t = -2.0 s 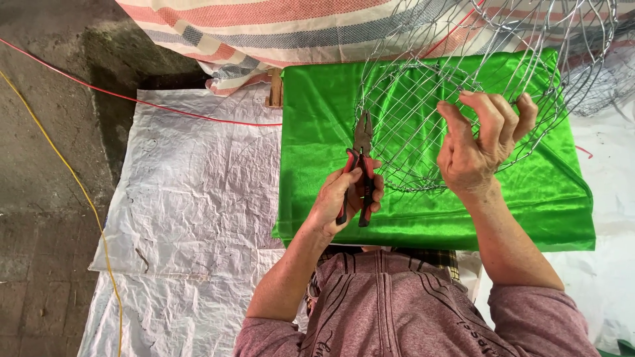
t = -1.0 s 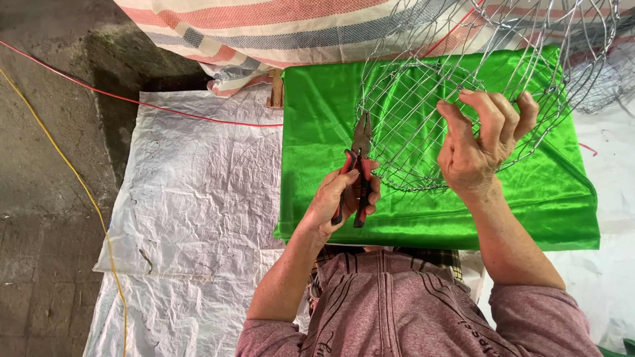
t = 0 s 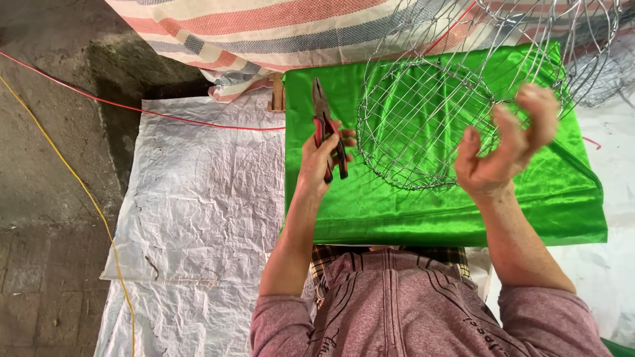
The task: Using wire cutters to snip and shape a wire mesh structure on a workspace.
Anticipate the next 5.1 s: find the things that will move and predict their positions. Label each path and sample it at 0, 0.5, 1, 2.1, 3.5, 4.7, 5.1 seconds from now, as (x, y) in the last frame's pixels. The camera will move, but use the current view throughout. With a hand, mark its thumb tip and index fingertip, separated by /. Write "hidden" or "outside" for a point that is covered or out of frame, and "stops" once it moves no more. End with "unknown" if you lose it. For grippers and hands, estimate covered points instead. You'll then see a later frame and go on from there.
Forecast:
red and black pliers: (325, 123) (338, 94) (329, 102) (370, 196) (367, 188) (368, 188) (369, 193)
left hand: (336, 135)/(339, 123) (349, 102)/(349, 91) (344, 114)/(339, 99) (373, 209)/(388, 195) (371, 199)/(383, 190) stops
right hand: (478, 126)/(493, 105) (467, 105)/(528, 64) (505, 79)/(519, 63) (512, 83)/(510, 87) stops

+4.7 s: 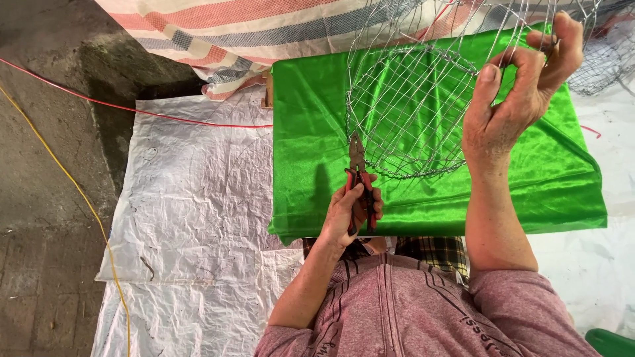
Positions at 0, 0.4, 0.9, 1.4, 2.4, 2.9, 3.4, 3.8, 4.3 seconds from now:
left hand: (362, 186)/(373, 177) (364, 190)/(375, 179) (362, 190)/(376, 180) (359, 190)/(371, 179) (359, 190)/(375, 179) (362, 188)/(372, 179) (365, 194)/(367, 190) (365, 194)/(368, 188) (363, 187)/(372, 177)

